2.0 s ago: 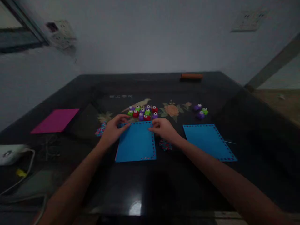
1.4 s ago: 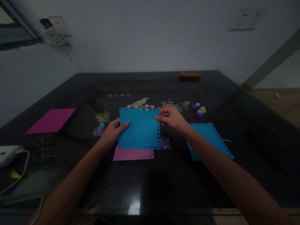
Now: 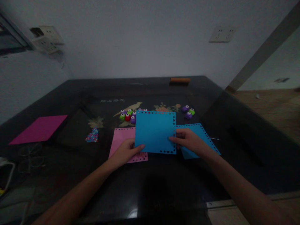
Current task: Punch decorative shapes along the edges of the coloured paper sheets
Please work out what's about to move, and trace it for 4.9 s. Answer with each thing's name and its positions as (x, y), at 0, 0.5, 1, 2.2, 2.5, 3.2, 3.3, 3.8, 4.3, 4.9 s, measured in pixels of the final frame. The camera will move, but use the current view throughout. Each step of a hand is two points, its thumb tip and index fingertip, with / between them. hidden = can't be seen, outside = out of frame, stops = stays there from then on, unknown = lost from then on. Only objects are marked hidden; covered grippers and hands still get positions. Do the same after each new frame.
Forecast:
blue paper sheet with punched edges: (155, 133) (159, 133) (159, 133) (164, 128) (165, 127) (178, 117) (178, 117) (178, 116) (175, 119) (174, 120)
green craft punch: (122, 117) (122, 117) (122, 117) (122, 117) (122, 118) (152, 135) (154, 137) (158, 142) stops
left hand: (146, 146)/(142, 151) (149, 146)/(146, 152) (149, 145)/(145, 153) (123, 120)/(123, 114) (124, 121)/(122, 117) (157, 139)/(156, 131) (155, 138)/(156, 131) (161, 145)/(160, 141) (162, 148)/(160, 143) (163, 148)/(160, 141)
right hand: (168, 139)/(173, 143) (167, 142)/(178, 147) (165, 147)/(170, 147) (169, 141)/(181, 144) (169, 140)/(181, 144) (175, 133)/(178, 137) (175, 132)/(178, 137) (173, 134)/(184, 142) (171, 137)/(174, 142) (171, 137)/(171, 139)

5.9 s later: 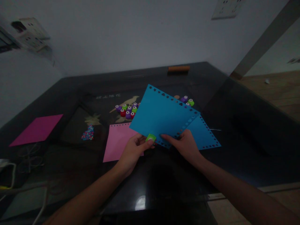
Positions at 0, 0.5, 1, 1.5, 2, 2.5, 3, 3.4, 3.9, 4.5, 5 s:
left hand: (154, 139)/(154, 134) (155, 139)/(155, 134) (155, 138)/(155, 136) (155, 138)/(155, 135) (154, 138)/(155, 135) (154, 139)/(154, 136) (154, 139)/(154, 138) (155, 138)/(154, 139) (155, 138)/(154, 141) (154, 139)/(156, 136) (154, 139)/(156, 135)

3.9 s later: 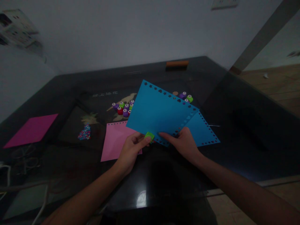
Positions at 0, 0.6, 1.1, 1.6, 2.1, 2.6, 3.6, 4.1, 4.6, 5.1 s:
blue paper sheet with punched edges: (159, 113) (160, 113) (159, 114) (160, 114) (161, 113) (164, 110) (170, 104) (170, 104) (170, 106) (178, 105)
green craft punch: (149, 136) (149, 136) (149, 137) (150, 136) (151, 136) (150, 135) (147, 136) (145, 133) (145, 130) (143, 130)
left hand: (152, 136)/(152, 139) (152, 137)/(154, 134) (152, 137)/(154, 133) (152, 136)/(154, 134) (153, 137)/(155, 133) (153, 138)/(151, 134) (147, 140)/(153, 130) (145, 138)/(149, 128) (145, 132)/(147, 127) (148, 134)/(148, 125)
right hand: (159, 133)/(162, 136) (160, 133)/(164, 137) (160, 133)/(162, 137) (160, 133)/(164, 136) (160, 131)/(176, 138) unknown

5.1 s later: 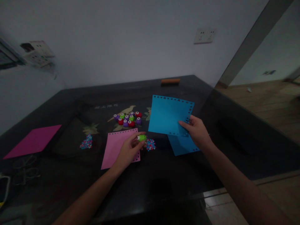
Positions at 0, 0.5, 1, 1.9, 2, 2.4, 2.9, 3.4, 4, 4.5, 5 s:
blue paper sheet with punched edges: (170, 116) (185, 133) (183, 142) (185, 140) (185, 141) (186, 138) (185, 135) (189, 131) (186, 135) stops
green craft punch: (142, 138) (149, 125) (167, 110) (172, 106) stops
left hand: (146, 141)/(145, 133) (152, 129)/(151, 122) (169, 112)/(169, 108) unknown
right hand: (178, 121)/(178, 116) (192, 131)/(190, 129) (191, 136)/(189, 135) (193, 136)/(190, 133) (193, 136)/(190, 133) (194, 133)/(192, 130) (193, 130)/(192, 128) (199, 128)/(199, 125) (195, 131)/(195, 126) stops

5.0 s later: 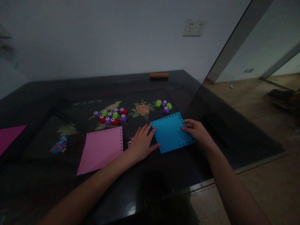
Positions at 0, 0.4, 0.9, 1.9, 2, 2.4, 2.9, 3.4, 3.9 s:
left hand: (159, 145)/(156, 129) (159, 145)/(156, 129) (158, 145)/(156, 129) (158, 145)/(156, 129) (158, 144)/(156, 127) (143, 130)/(148, 126) (91, 131)/(97, 128) (98, 137)/(100, 129) (103, 145)/(103, 130)
right hand: (180, 128)/(181, 123) (180, 128)/(181, 123) (181, 128)/(181, 123) (184, 128)/(182, 124) (184, 127)/(183, 124) (185, 125)/(184, 123) (183, 119)/(182, 117) (122, 130)/(121, 126) (118, 138)/(118, 127)

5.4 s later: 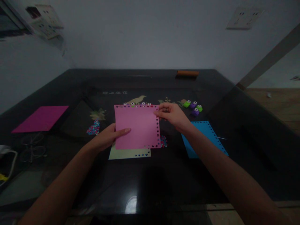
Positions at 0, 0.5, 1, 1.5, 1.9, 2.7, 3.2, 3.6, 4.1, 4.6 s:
light pink paper sheet with punched edges: (137, 127) (141, 126) (111, 102) (106, 102) (110, 105) (123, 110) (144, 115) (145, 117) stops
red craft punch: (150, 104) (150, 104) (150, 104) (150, 104) (151, 105) (167, 120) (168, 135) (168, 137) stops
left hand: (130, 130)/(133, 126) (136, 140)/(135, 143) (123, 119)/(122, 117) (121, 118)/(119, 114) (125, 120)/(123, 116) (136, 125)/(136, 123) (155, 131)/(156, 135) (156, 136)/(157, 141) stops
right hand: (152, 114)/(156, 112) (156, 111)/(159, 110) (157, 109)/(156, 112) (151, 105)/(151, 104) (150, 108)/(149, 105) (162, 126)/(162, 116) (166, 139)/(164, 131) (165, 142)/(164, 133) stops

